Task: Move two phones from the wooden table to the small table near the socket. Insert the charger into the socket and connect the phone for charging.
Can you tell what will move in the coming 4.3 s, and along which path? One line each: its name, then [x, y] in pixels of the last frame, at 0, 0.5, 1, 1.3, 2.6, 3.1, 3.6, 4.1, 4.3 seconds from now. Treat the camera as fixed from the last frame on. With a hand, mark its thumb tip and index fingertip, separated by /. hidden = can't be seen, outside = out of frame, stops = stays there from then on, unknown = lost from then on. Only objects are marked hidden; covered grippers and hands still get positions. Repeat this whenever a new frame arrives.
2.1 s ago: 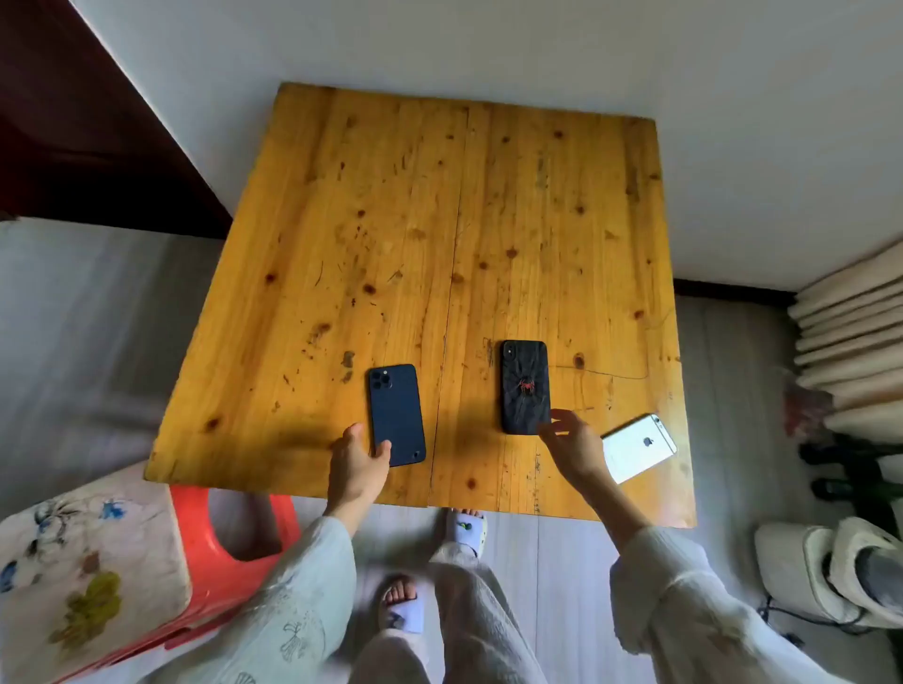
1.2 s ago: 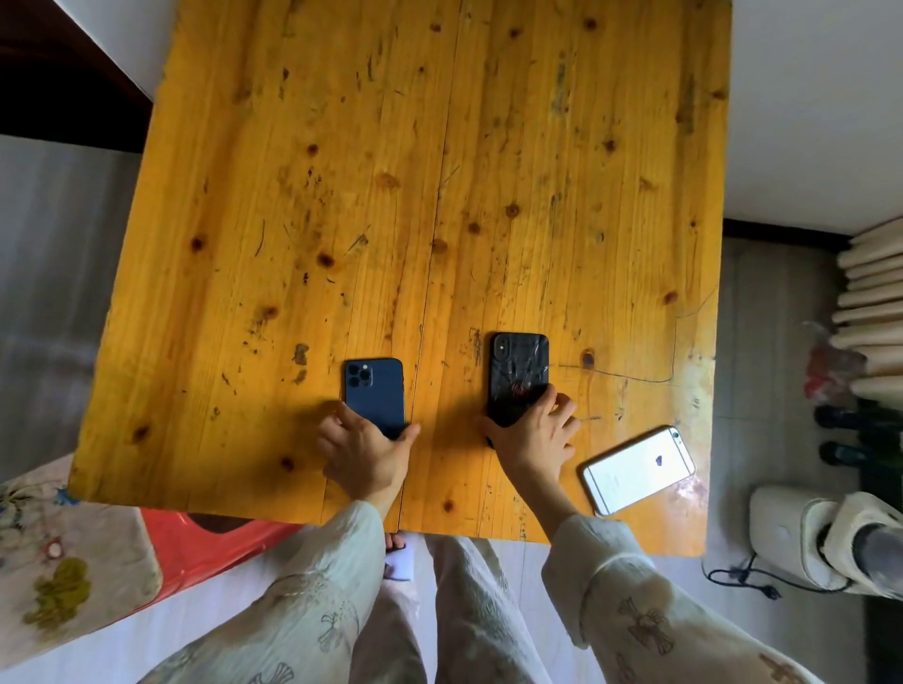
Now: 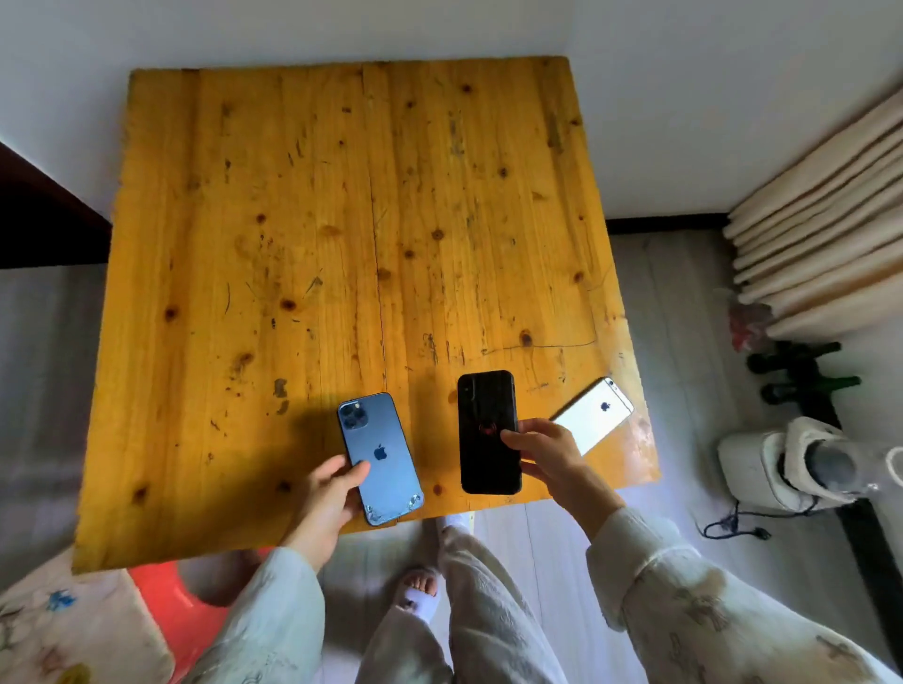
blue phone: [380, 458] [569, 660] outside hidden hidden hidden hidden hidden hidden
black phone with spider case: [488, 432] outside outside hidden hidden hidden hidden hidden hidden
left hand: [370, 464]/[349, 451] [551, 655]/[568, 655] outside unknown
right hand: [503, 437]/[514, 435] outside outside unknown

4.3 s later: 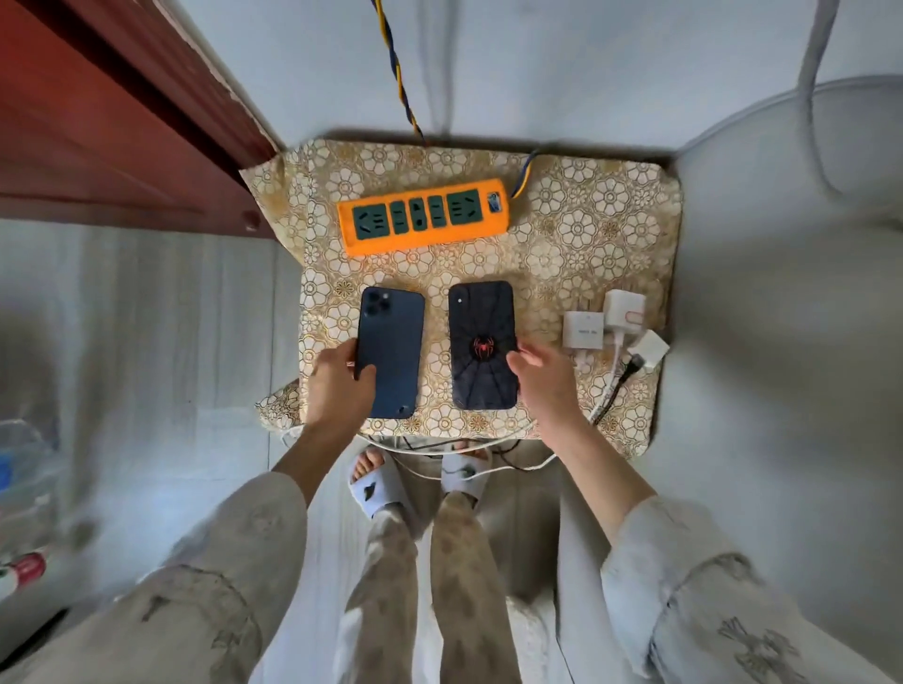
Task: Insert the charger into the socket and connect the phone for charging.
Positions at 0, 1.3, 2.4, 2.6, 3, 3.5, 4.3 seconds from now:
white charger with black lead: [649, 348] [557, 249] [452, 205] [430, 204] [417, 206] stops
black multi-head charging cable: [564, 437] [590, 430] [513, 343] [504, 334] [481, 325] [469, 329] [468, 349]
left hand: [367, 365]/[364, 344] [419, 374]/[426, 324] [388, 383]/[356, 311] [388, 382]/[356, 313] [386, 379]/[355, 311] [383, 373]/[360, 311] [363, 368]/[352, 312]
right hand: [511, 351]/[515, 335] [586, 264]/[567, 270] [465, 195]/[477, 209] [440, 193]/[460, 205] [436, 197]/[439, 192] [421, 197]/[423, 195] [449, 357]/[443, 369]

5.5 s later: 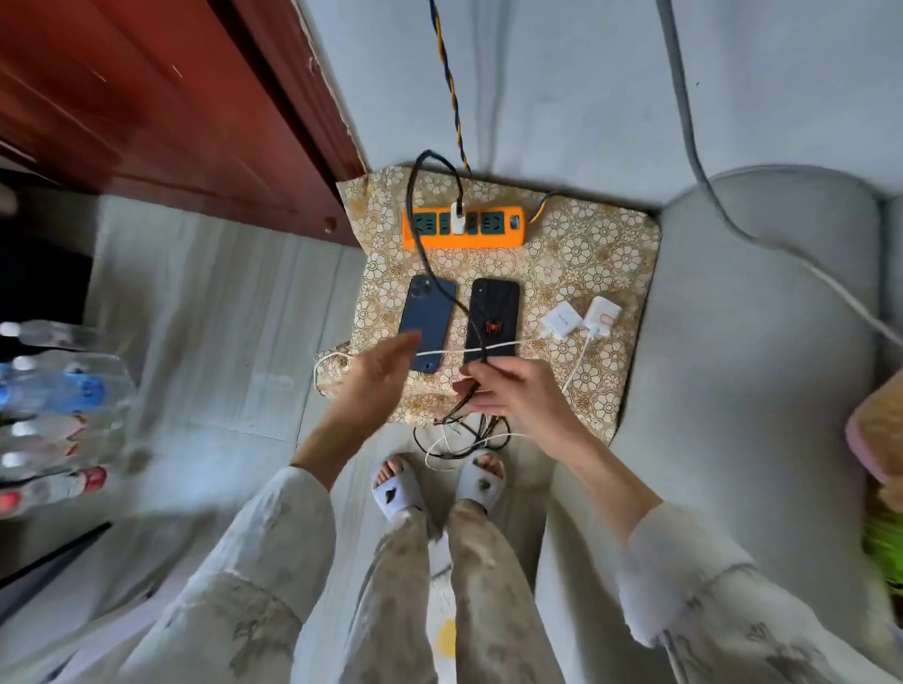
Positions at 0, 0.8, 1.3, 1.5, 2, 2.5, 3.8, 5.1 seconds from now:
black multi-head charging cable: [477, 346] [396, 332] [427, 368] [352, 388] [378, 362] [274, 311] [352, 323] [363, 498]
left hand: [406, 356]/[423, 333] [362, 292]/[394, 301] [396, 450]/[426, 457] [344, 383]/[365, 411] [213, 298]/[256, 276] [296, 339]/[331, 349] [143, 413]/[172, 444] [337, 584]/[367, 564]
right hand: [469, 367]/[459, 369] [428, 426]/[418, 432] [444, 306]/[424, 290] [461, 325]/[426, 325] [408, 438]/[398, 418] [406, 302]/[382, 299] [556, 333]/[558, 326] [496, 254]/[438, 296]

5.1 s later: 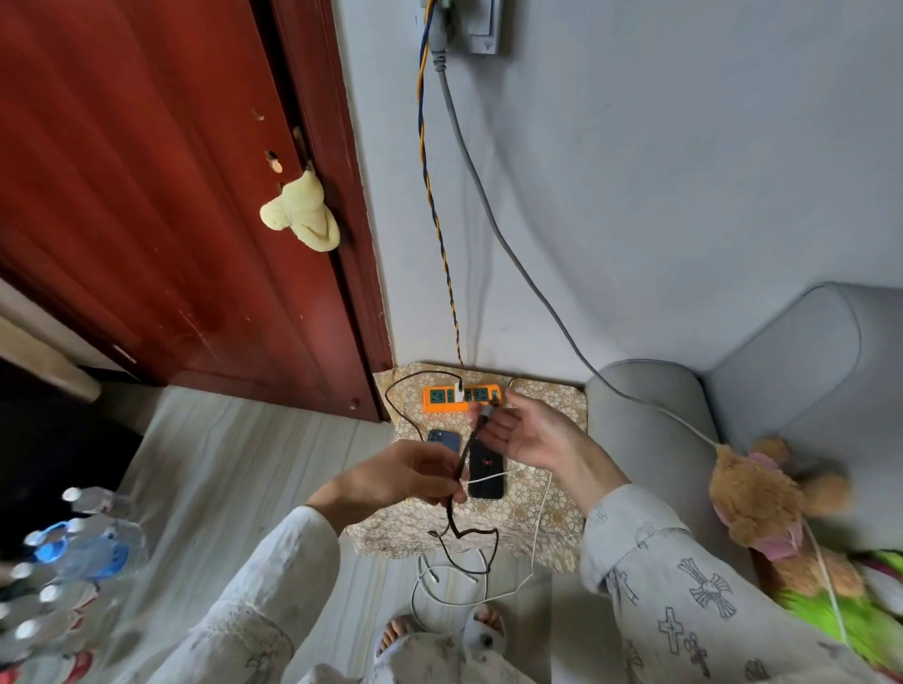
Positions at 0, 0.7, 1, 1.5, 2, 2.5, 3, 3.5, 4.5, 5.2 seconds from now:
black multi-head charging cable: [460, 472] [459, 442] [478, 470] [472, 501] [465, 528] [478, 548] [483, 550] [472, 538] [469, 527] [468, 526]
left hand: [461, 487]/[470, 478] [449, 395]/[448, 402] [470, 425]/[472, 426] [464, 463]/[468, 464] [425, 470]/[425, 473] [412, 480]/[411, 476] [455, 479]/[411, 468] [433, 460]/[430, 462] stops
right hand: [497, 390]/[479, 404] [456, 439]/[446, 436] [474, 450]/[468, 451] [472, 482]/[482, 488] [473, 497]/[474, 502] [471, 515]/[472, 520] [477, 518]/[478, 525] [465, 506]/[465, 513] [461, 496]/[464, 505] [461, 497]/[465, 504]

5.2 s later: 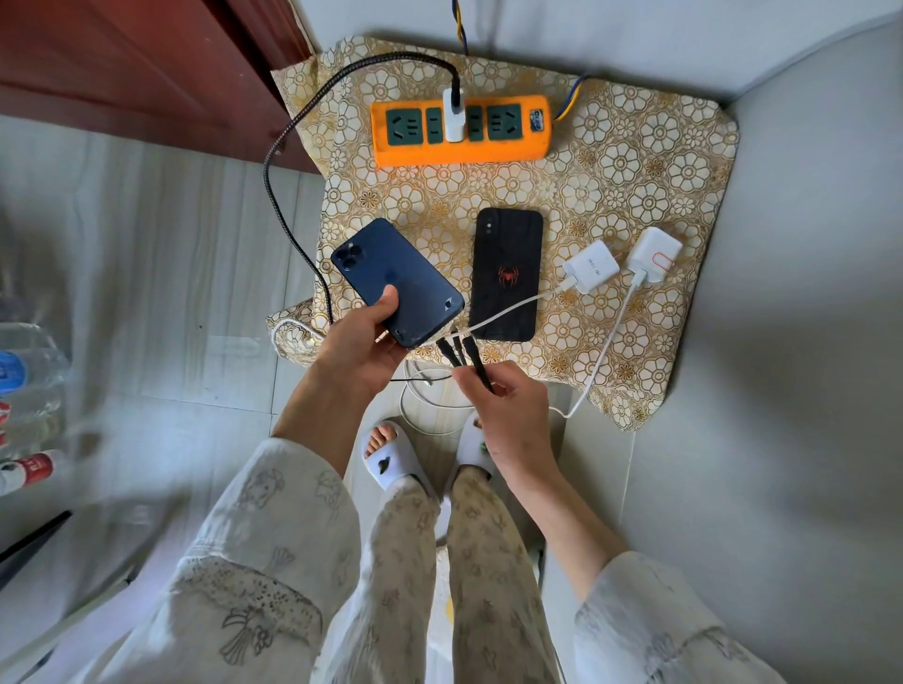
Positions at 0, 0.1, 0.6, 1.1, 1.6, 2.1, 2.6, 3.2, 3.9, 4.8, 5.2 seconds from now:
blue phone: [398, 282] [399, 285] [396, 289] [391, 293] [389, 292] [387, 290] [396, 254] [378, 280] stops
black multi-head charging cable: [470, 369] [470, 370] [471, 368] [472, 371] [470, 369] [456, 401] [385, 385] stops
white charger with white lead: [590, 267] [590, 267] [590, 267] [590, 267] [590, 267] [590, 267] [586, 261] [518, 183] [483, 262] [600, 208] [573, 138]
white charging cable: [473, 329] [473, 329] [473, 329] [473, 329] [473, 329] [473, 329] [473, 329] [432, 264] [397, 311] [467, 125] [462, 211]
left hand: [401, 289]/[405, 292] [402, 293]/[405, 293] [398, 296]/[401, 296] [396, 300]/[395, 302] [396, 301]/[393, 300] [387, 300]/[386, 299] [371, 266]/[363, 251] [398, 291]/[377, 224] [383, 355]/[386, 365] [431, 183]/[442, 194] [415, 278]/[408, 263]
right hand: [455, 365]/[464, 390] [456, 366]/[461, 390] [455, 365]/[457, 388] [457, 370]/[461, 396] [453, 367]/[455, 395] [429, 376]/[429, 384] [583, 298]/[573, 243] [522, 209]/[527, 159] [473, 286]/[488, 242] [560, 229]/[605, 174] [559, 177]/[574, 112]

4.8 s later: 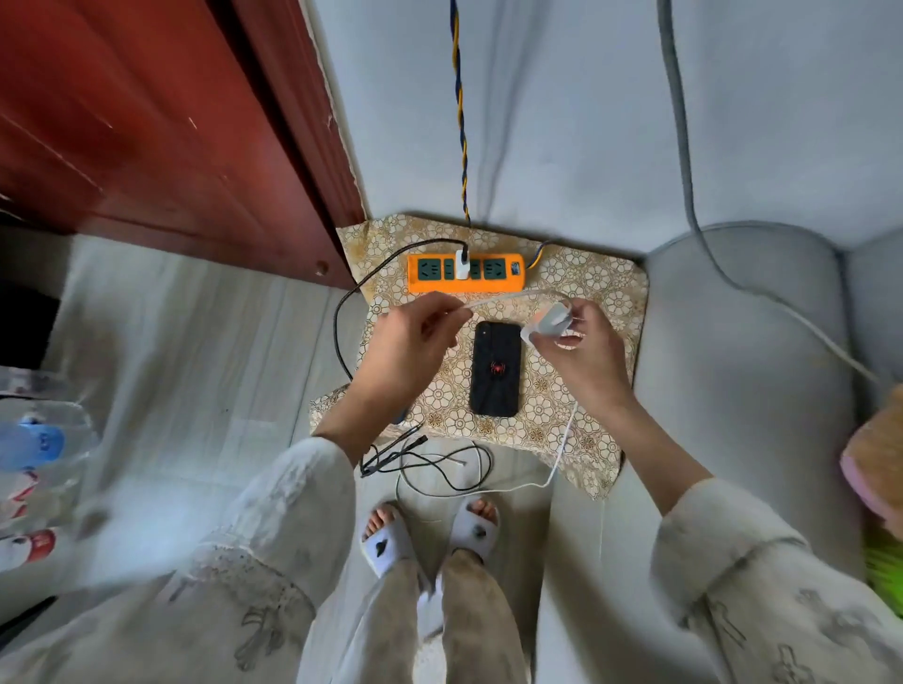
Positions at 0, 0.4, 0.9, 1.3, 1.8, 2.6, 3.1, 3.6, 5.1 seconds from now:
white charger with white lead: [547, 324] [536, 285] [500, 257] [494, 259] stops
white charging cable: [487, 296] [471, 325] [472, 347] [474, 351] [469, 350] [474, 319] [383, 333] [323, 391] [384, 430]
left hand: [464, 311]/[467, 315] [436, 364]/[431, 354] [420, 377]/[411, 337] [413, 387]/[412, 337] [398, 379]/[397, 369] [399, 323]/[424, 325] [415, 370]/[434, 378] [367, 419]/[380, 454] [471, 386]/[461, 362]
right hand: [529, 335]/[554, 306] [530, 304]/[538, 268] [506, 275]/[504, 241] [495, 276]/[492, 250] [491, 274]/[489, 243] [461, 372]/[447, 389] [477, 432]/[455, 474] [536, 415]/[527, 412] [540, 383]/[529, 386]

